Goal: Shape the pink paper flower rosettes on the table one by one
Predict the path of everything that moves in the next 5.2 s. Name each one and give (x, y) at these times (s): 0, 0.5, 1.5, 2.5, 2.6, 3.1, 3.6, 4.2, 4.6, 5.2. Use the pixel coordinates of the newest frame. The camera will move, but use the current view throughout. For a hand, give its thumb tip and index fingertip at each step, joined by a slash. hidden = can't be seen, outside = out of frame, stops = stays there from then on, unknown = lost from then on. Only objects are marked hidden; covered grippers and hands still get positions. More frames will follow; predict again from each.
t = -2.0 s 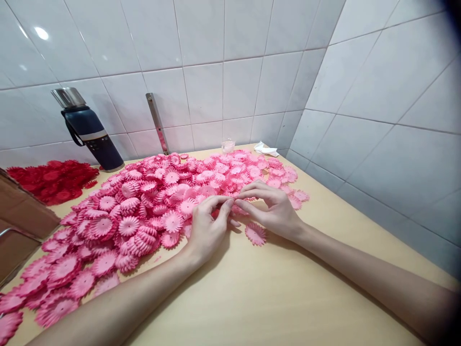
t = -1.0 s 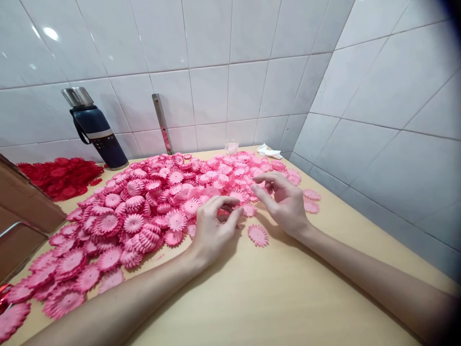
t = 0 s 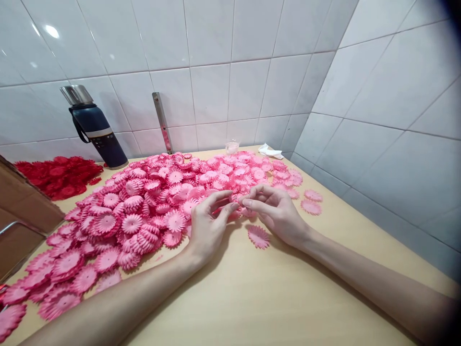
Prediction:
pink paper rosette stack: (238, 202) (239, 202) (234, 202) (235, 202) (236, 202) (239, 202) (239, 202) (234, 203) (235, 204) (225, 198)
left hand: (239, 204)/(237, 195) (241, 204)/(239, 204) (233, 198)/(233, 202) (235, 200)/(236, 201) (236, 203)/(239, 200) (240, 204)/(242, 199) (237, 201)/(238, 202) (232, 197)/(231, 205) (237, 201)/(236, 204) (227, 195)/(227, 201)
right hand: (245, 203)/(250, 201) (247, 201)/(258, 199) (240, 203)/(245, 198) (240, 206)/(240, 204) (239, 209)/(238, 204) (244, 204)/(241, 204) (246, 203)/(245, 205) (251, 205)/(250, 206) (252, 194)/(254, 205) (260, 181)/(272, 191)

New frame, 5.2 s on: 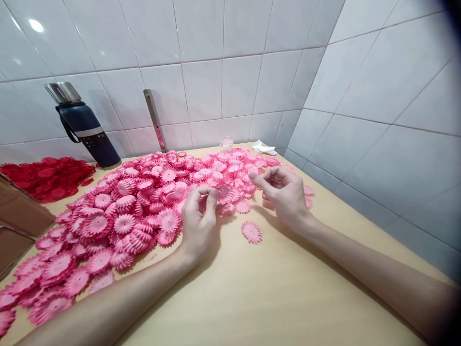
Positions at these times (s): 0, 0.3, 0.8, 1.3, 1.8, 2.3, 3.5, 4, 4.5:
pink paper rosette stack: (218, 195) (227, 200) (231, 200) (233, 204) (216, 200) (226, 201) (234, 205) (218, 202) (204, 198)
left hand: (220, 192)/(220, 198) (226, 197)/(228, 200) (229, 198)/(231, 201) (230, 200)/(233, 202) (219, 195)/(221, 200) (225, 195)/(226, 202) (233, 201)/(235, 207) (220, 196)/(221, 199) (206, 191)/(210, 198)
right hand: (253, 177)/(264, 186) (233, 206)/(233, 207) (234, 205)/(235, 207) (236, 205)/(236, 207) (253, 189)/(253, 193) (237, 199)/(235, 204) (236, 207)/(238, 209) (249, 195)/(251, 201) (257, 182)/(258, 188)

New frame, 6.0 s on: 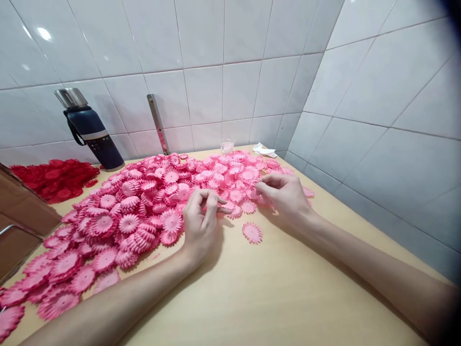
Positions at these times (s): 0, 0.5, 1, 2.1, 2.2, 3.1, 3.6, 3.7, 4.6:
pink paper rosette stack: (214, 202) (233, 204) (218, 199) (233, 199) (233, 200) (232, 206) (228, 199) hidden hidden
left hand: (215, 193)/(218, 201) (229, 200)/(231, 204) (217, 194)/(219, 200) (232, 200)/(230, 201) (239, 207)/(234, 201) (234, 201)/(226, 221) (231, 202)/(232, 189) (238, 212)/(238, 184) (265, 265)/(289, 267)
right hand: (253, 187)/(254, 191) (240, 203)/(240, 205) (261, 180)/(261, 186) (238, 199)/(237, 204) (238, 203)/(235, 210) (233, 214)/(226, 202) (247, 185)/(253, 167) (247, 185)/(245, 177) (216, 172)/(204, 164)

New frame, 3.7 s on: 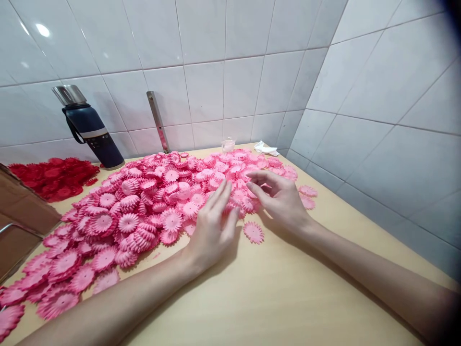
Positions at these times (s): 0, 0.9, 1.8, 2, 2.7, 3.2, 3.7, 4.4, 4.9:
pink rosette with dark edge: hidden hidden hidden hidden (227, 166) (237, 206) (242, 201) (237, 202) (238, 205)
left hand: (239, 212)/(240, 183) (267, 266)/(292, 268) (265, 258)/(286, 257) (256, 245)/(277, 241) (234, 204)/(215, 179) (247, 219)/(242, 191) (238, 208)/(242, 196) (240, 211)/(238, 189) (242, 211)/(247, 204)
right hand: (249, 184)/(247, 176) (217, 171)/(205, 163) (199, 182)/(201, 186) (206, 161)/(212, 165) (224, 173)/(236, 176) (240, 211)/(240, 216) (248, 190)/(246, 204) (240, 209)/(237, 210) (244, 199)/(241, 212)

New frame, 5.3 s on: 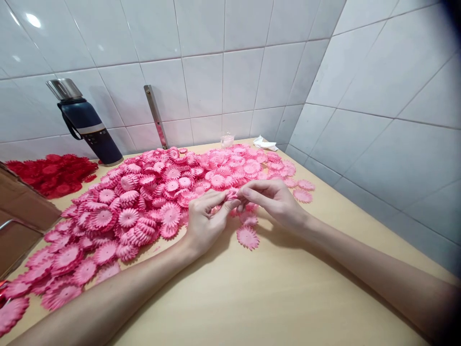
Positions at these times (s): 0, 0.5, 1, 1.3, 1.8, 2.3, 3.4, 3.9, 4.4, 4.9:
left hand: (239, 201)/(245, 207) (244, 207)/(236, 185) (241, 201)/(237, 202) (233, 194)/(231, 205) (219, 186)/(218, 200) (228, 189)/(227, 205) (226, 189)/(226, 203) (223, 187)/(224, 197) (230, 188)/(227, 203) (236, 192)/(232, 209)
right hand: (242, 193)/(238, 200) (241, 199)/(238, 198) (243, 200)/(240, 205) (241, 198)/(241, 208) (238, 194)/(240, 201) (238, 198)/(238, 201) (233, 197)/(244, 204) (233, 195)/(251, 204) (239, 197)/(255, 207) (239, 196)/(249, 205)

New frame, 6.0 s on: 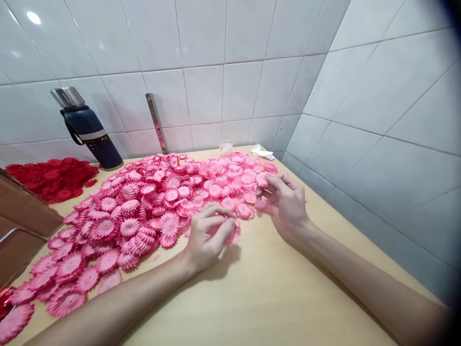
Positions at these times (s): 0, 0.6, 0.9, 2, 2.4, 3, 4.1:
pink paper rosette: (262, 182) (250, 190) (234, 208) (234, 208) (234, 208) (226, 205) (231, 208)
left hand: (234, 220)/(239, 238) (240, 221)/(236, 212) (239, 222)/(234, 204) (234, 214)/(234, 213) (232, 211)/(233, 211) (220, 205)/(221, 212) (222, 208)/(222, 216)
right hand: (267, 176)/(274, 188) (254, 186)/(259, 196) (239, 211)/(243, 224) (237, 215)/(236, 220) (237, 212)/(237, 219) (240, 202)/(241, 208) (240, 210)/(242, 213)

